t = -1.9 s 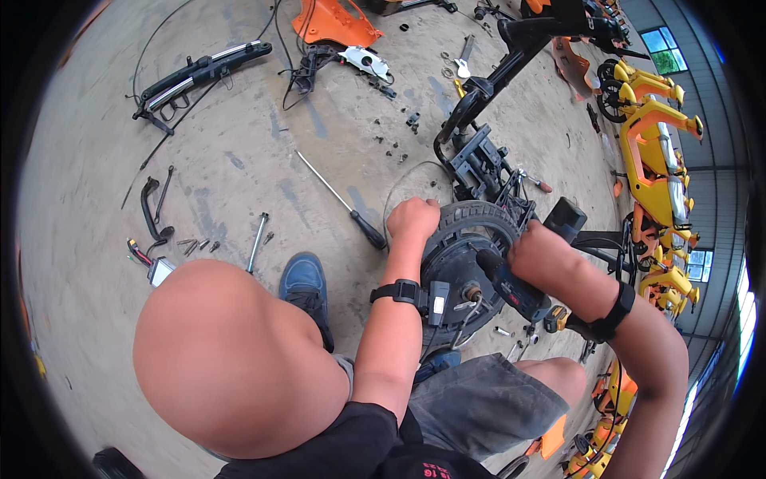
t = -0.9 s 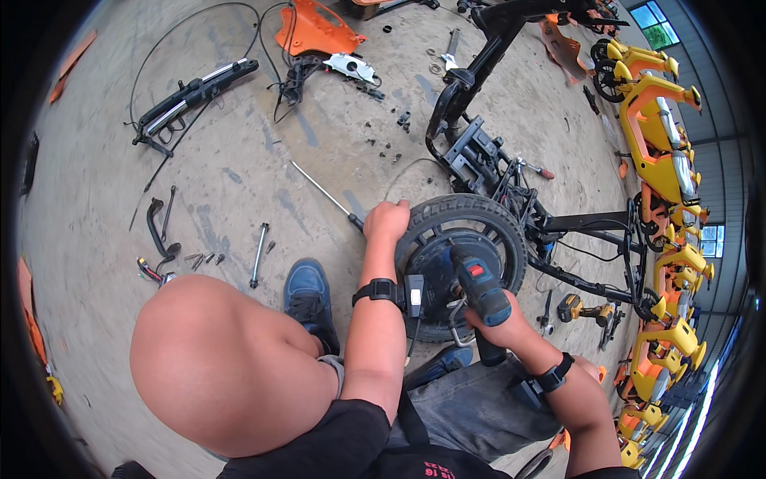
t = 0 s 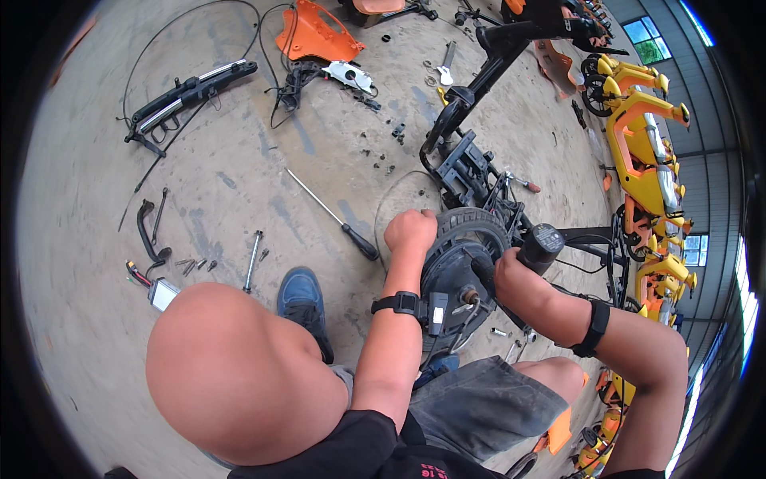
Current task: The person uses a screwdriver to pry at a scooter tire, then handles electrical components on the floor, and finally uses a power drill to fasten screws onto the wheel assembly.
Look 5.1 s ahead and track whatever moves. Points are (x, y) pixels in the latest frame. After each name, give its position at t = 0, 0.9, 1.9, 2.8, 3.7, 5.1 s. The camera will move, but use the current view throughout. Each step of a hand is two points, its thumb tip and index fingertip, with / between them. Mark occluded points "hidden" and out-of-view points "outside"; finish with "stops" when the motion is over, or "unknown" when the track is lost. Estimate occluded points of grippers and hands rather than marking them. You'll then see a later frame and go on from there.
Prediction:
blue and black cordless drill: (509, 273) (501, 261) (484, 270) (522, 252) (556, 281) (518, 385)
left hand: (428, 211)/(418, 224) (413, 217)/(405, 229) (407, 210)/(396, 222) (418, 209)/(407, 221) (401, 207)/(390, 217) (535, 373)/(524, 366)
right hand: (514, 288)/(516, 273) (508, 285)/(505, 275) (504, 293)/(499, 285) (523, 268)/(528, 219) (550, 295)/(552, 275) (536, 380)/(510, 387)

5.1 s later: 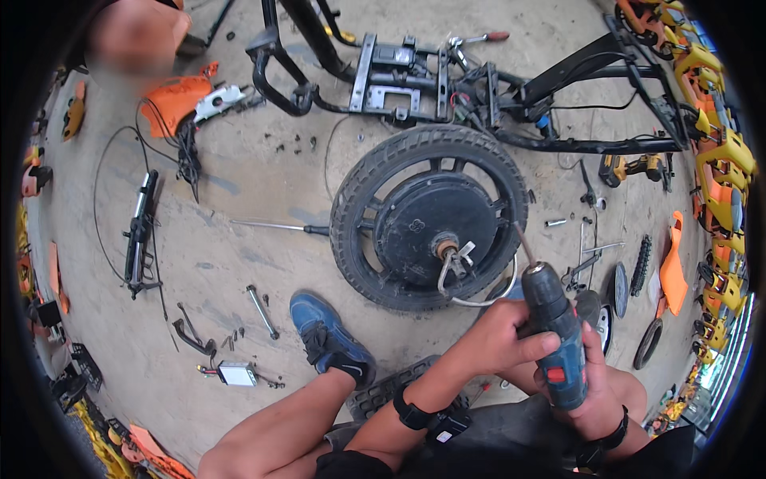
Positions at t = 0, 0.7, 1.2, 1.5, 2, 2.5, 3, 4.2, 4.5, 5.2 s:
blue and black cordless drill: (558, 341) outside hidden hidden outside (545, 368) (490, 318) (436, 309) (426, 322) (413, 316)
right hand: (592, 313)/(556, 337) (612, 462)/(572, 470) unknown

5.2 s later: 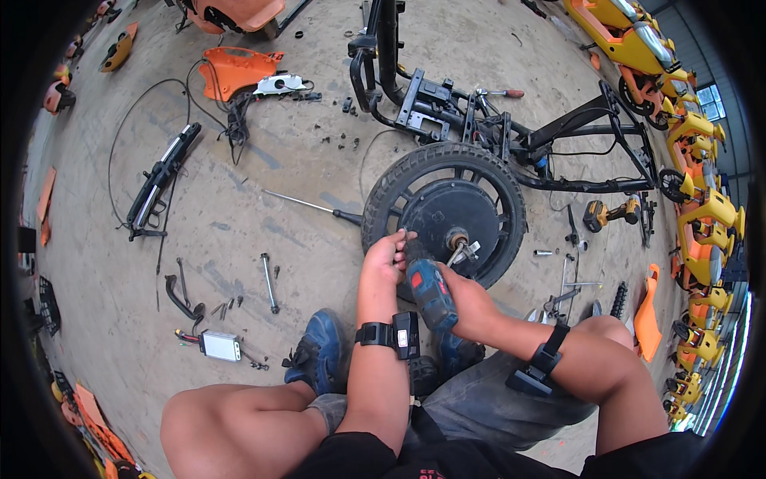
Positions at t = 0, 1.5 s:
blue and black cordless drill: (431, 291) (448, 271)
left hand: (403, 228)/(413, 232) (363, 218)/(367, 232)

